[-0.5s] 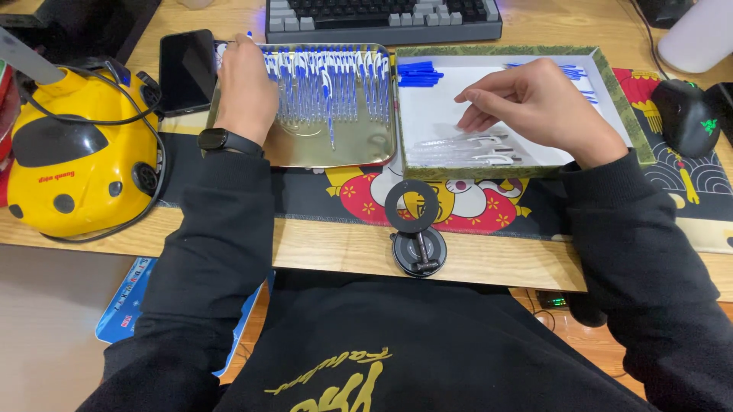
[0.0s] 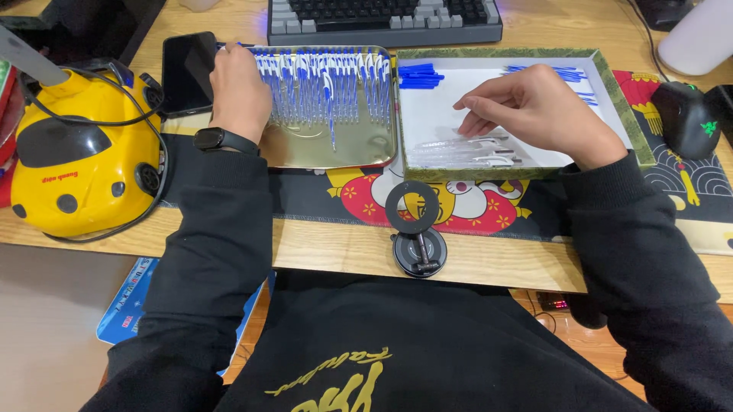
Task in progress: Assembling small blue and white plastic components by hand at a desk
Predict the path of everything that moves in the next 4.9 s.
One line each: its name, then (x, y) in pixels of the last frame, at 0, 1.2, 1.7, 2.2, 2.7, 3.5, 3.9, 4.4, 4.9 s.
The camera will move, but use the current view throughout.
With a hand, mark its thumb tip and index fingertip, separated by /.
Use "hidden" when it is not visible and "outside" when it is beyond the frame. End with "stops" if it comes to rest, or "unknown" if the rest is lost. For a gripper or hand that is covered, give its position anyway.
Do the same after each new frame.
assembled blue and white pen: (223, 48) hidden hidden hidden (236, 85) stops
left hand: (249, 86)/(239, 55) (250, 66)/(248, 80) (246, 48)/(242, 43) (288, 41)/(296, 33) (349, 62)/(365, 57) (446, 132)/(444, 135) (451, 136)/(450, 133) (442, 135)/(449, 138) (432, 134)/(439, 133)
right hand: (468, 103)/(461, 118) (464, 137)/(458, 135) (482, 139)/(477, 136) (480, 141)/(476, 139) (544, 104)/(547, 113) (539, 162)/(532, 150) (522, 160)/(510, 157) (521, 157)/(507, 158) (527, 154)/(522, 141)

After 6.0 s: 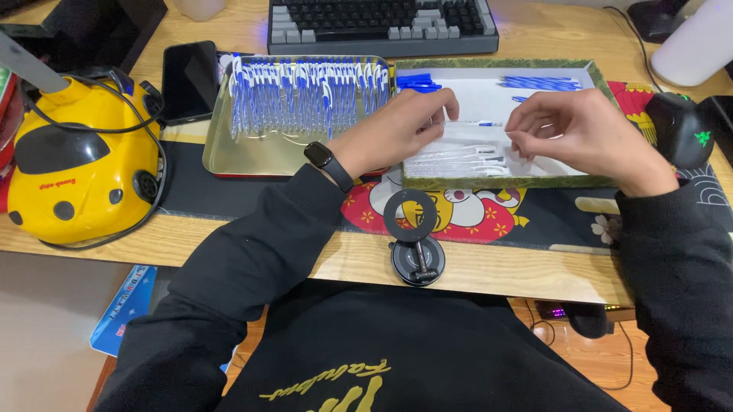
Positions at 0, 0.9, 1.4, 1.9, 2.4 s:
clear pen barrel with white clip: (465, 124) (484, 110) (480, 106) (481, 109) (482, 114)
left hand: (442, 127)/(451, 123) (466, 125)/(484, 105) (463, 119)/(488, 98) (465, 119)/(484, 103) (462, 81)/(467, 94)
right hand: (511, 142)/(508, 138) (527, 96)/(520, 94) (519, 102)/(514, 100) (515, 108)/(506, 104) (486, 134)/(479, 122)

